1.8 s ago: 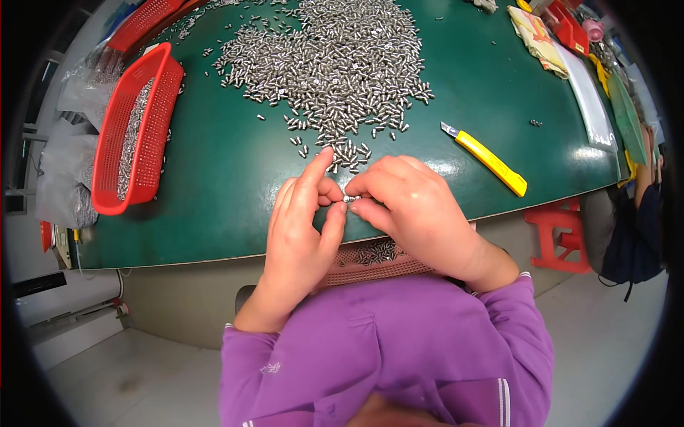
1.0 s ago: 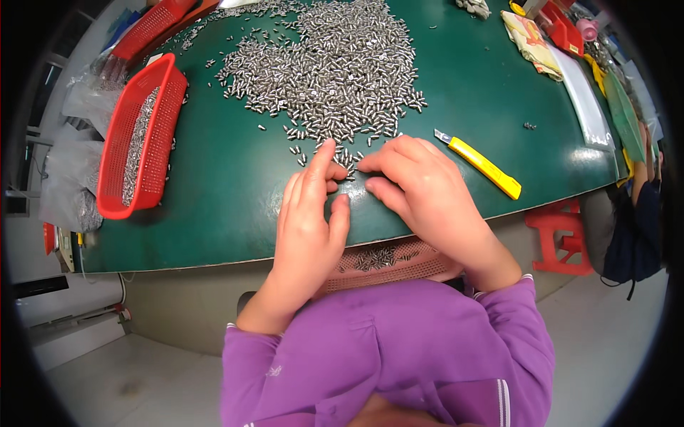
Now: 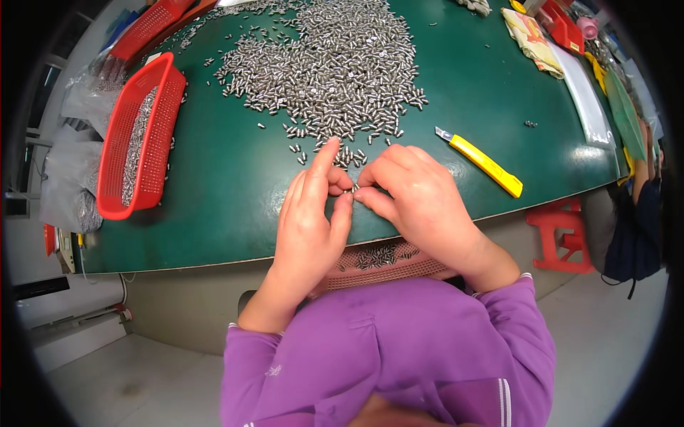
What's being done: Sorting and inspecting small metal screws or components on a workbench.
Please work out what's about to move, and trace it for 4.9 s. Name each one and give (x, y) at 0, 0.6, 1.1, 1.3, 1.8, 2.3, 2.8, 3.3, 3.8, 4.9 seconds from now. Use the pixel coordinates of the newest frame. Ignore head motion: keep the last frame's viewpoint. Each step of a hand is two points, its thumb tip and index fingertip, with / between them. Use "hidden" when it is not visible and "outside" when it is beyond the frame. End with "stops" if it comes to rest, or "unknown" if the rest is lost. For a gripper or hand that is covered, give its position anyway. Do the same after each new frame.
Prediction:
small bunch of silver metal pins: (354, 188) (354, 190) (352, 195) (353, 194) (355, 196) (351, 195) (369, 246) hidden hidden hidden
left hand: (343, 197)/(336, 138) (346, 197)/(334, 143) (344, 202)/(332, 142) (344, 199)/(333, 142) (343, 200)/(333, 143) (338, 203)/(331, 140) (325, 192)/(300, 133) (335, 190)/(324, 134) (333, 193)/(324, 140) (333, 204)/(323, 150)
right hand: (367, 194)/(373, 185) (366, 192)/(366, 182) (368, 196)/(370, 185) (365, 196)/(369, 186) (368, 201)/(372, 193) (367, 205)/(368, 184) (372, 257)/(365, 239) (361, 188)/(357, 175) (363, 191)/(356, 182) (356, 204)/(353, 192)

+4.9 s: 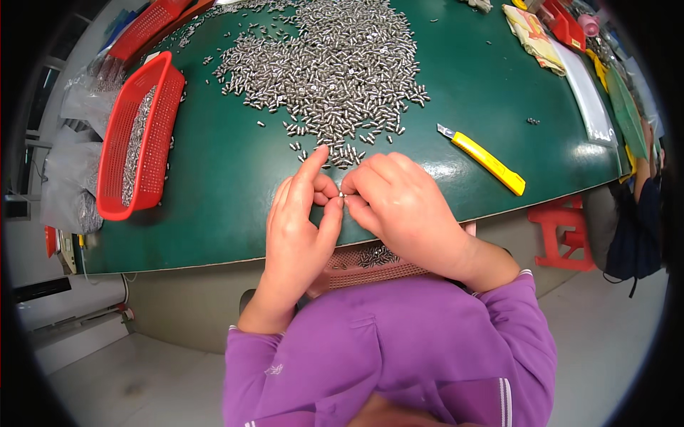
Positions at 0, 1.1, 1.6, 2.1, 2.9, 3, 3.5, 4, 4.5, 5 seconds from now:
small bunch of silver metal pins: (342, 194) (348, 187) (356, 190) (350, 192) (339, 193) (347, 192) (349, 190) (353, 192) (368, 245) hidden
left hand: (333, 202)/(323, 148) (337, 199)/(327, 145) (345, 192)/(351, 145) (340, 192)/(344, 146) (338, 195)/(331, 141) (338, 195)/(331, 140) (340, 195)/(329, 139) (341, 199)/(321, 134) (330, 190)/(313, 135) (343, 190)/(336, 133)
right hand: (357, 203)/(354, 190) (375, 198)/(359, 178) (371, 200)/(367, 187) (361, 193)/(360, 184) (357, 195)/(353, 187) (359, 193)/(354, 184) (361, 194)/(364, 182) (363, 198)/(364, 179) (372, 248)/(370, 236) (371, 186)/(369, 171)

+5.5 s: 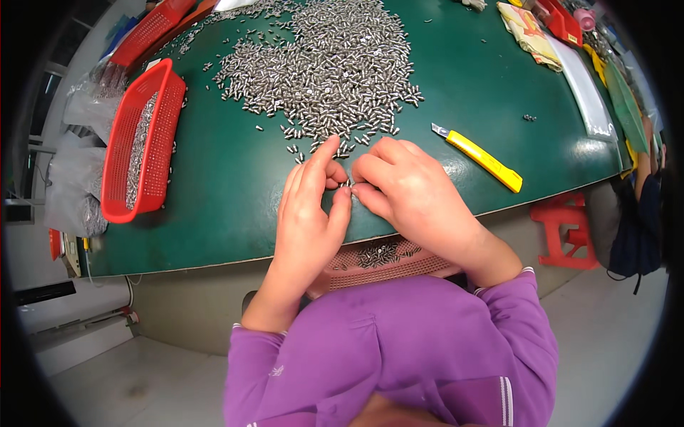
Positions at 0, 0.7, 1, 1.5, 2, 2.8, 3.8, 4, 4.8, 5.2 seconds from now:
small bunch of silver metal pins: (348, 184) (349, 187) (347, 192) (349, 190) (349, 194) (347, 194) (370, 239) hidden hidden hidden
left hand: (341, 190)/(335, 137) (340, 190)/(338, 140) (338, 199)/(329, 144) (335, 199)/(322, 144) (340, 197)/(324, 142) (337, 207)/(324, 145) (330, 195)/(303, 138) (341, 186)/(316, 127) (337, 191)/(330, 132) (337, 192)/(335, 138)
right hand: (365, 190)/(368, 181) (364, 198)/(369, 186) (367, 201)/(366, 188) (369, 196)/(364, 180) (361, 199)/(363, 189) (368, 201)/(365, 190) (378, 248)/(373, 233) (371, 179)/(366, 155) (364, 189)/(359, 176) (365, 191)/(365, 182)

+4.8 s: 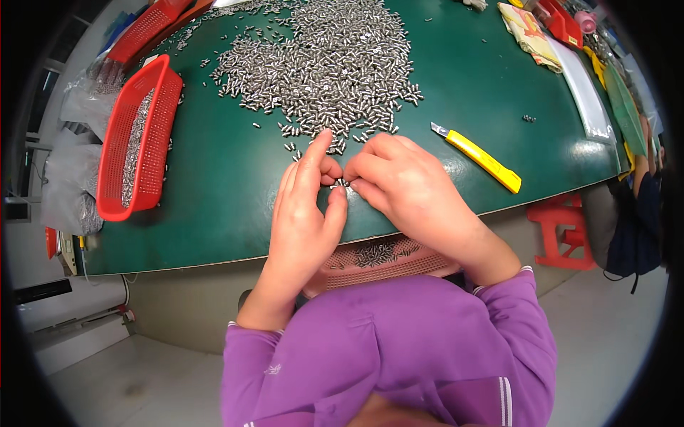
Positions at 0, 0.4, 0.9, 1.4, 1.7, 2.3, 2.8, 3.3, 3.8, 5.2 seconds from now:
left hand: (335, 189)/(328, 130) (335, 190)/(333, 136) (336, 193)/(335, 140) (336, 192)/(334, 138) (337, 190)/(328, 137) (333, 195)/(328, 142) (325, 198)/(317, 140) (323, 199)/(311, 137) (321, 201)/(312, 143) (330, 194)/(311, 142)
right hand: (362, 187)/(357, 175) (364, 189)/(364, 180) (364, 190)/(364, 181) (364, 190)/(350, 162) (359, 188)/(348, 161) (353, 199)/(338, 163) (346, 197)/(331, 154) (356, 199)/(347, 171) (354, 197)/(347, 179) (351, 199)/(348, 182)

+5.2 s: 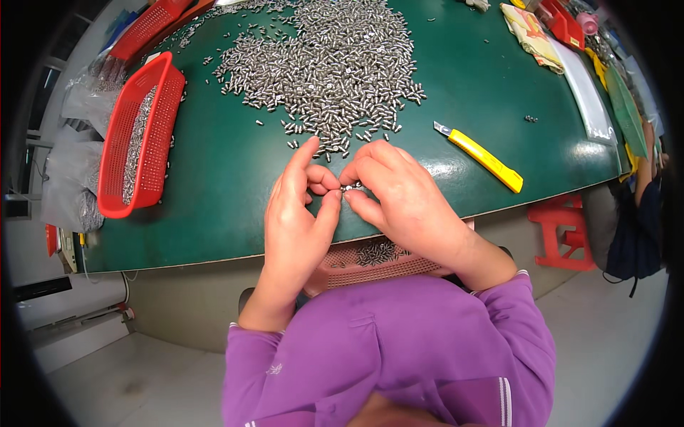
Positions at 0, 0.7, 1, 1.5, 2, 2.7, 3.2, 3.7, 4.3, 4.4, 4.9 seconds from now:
yellow utility knife: (481, 157) (481, 157) (481, 157) (481, 157) (483, 167) (360, 231) (357, 232) (366, 224) (457, 134) (463, 139) (463, 139)
small silver metal pin: hidden hidden hidden (347, 220) (333, 216) (317, 211) (317, 211) (314, 209) (299, 206) (301, 203) hidden
left hand: (333, 193)/(313, 140) (329, 194)/(312, 139) (328, 194)/(311, 140) (341, 224)/(327, 170) (312, 216)/(312, 212) (308, 219)/(302, 179) (311, 220)/(305, 187) (308, 216)/(299, 186) (296, 211)/(278, 173) (300, 209)/(280, 171) (337, 214)/(314, 157)
right hand: (353, 197)/(350, 181) (360, 190)/(356, 180) (358, 190)/(354, 177) (363, 234)/(346, 213) (480, 183)/(489, 164) (393, 266)/(357, 219) (391, 267)/(352, 221) (401, 255)/(359, 214) (460, 150)/(458, 119) (438, 167)/(434, 140) (376, 200)/(382, 188)

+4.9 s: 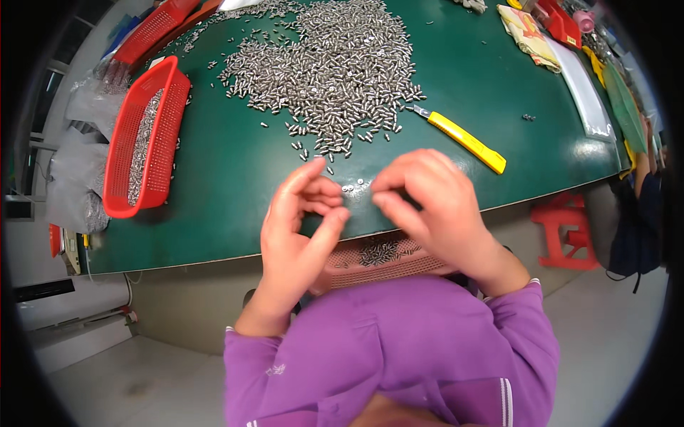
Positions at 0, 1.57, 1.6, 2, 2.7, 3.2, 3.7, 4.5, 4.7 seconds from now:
small bunch of silver metal pins: hidden hidden hidden hidden (358, 169) (358, 169) (358, 172) (353, 180) (352, 181)
left hand: (342, 213)/(319, 157) (264, 223)/(280, 197) (256, 221)/(270, 190) (316, 188)/(287, 139) (349, 190)/(344, 133) (344, 186)/(339, 138) (344, 183)/(331, 137) (351, 187)/(340, 139) (351, 187)/(344, 140)
right hand: (380, 199)/(385, 187) (393, 176)/(387, 161) (394, 176)/(387, 161) (386, 162)/(385, 130) (382, 182)/(377, 167) (374, 175)/(376, 166) (374, 174)/(378, 168) (370, 185)/(375, 173) (369, 183)/(374, 173)

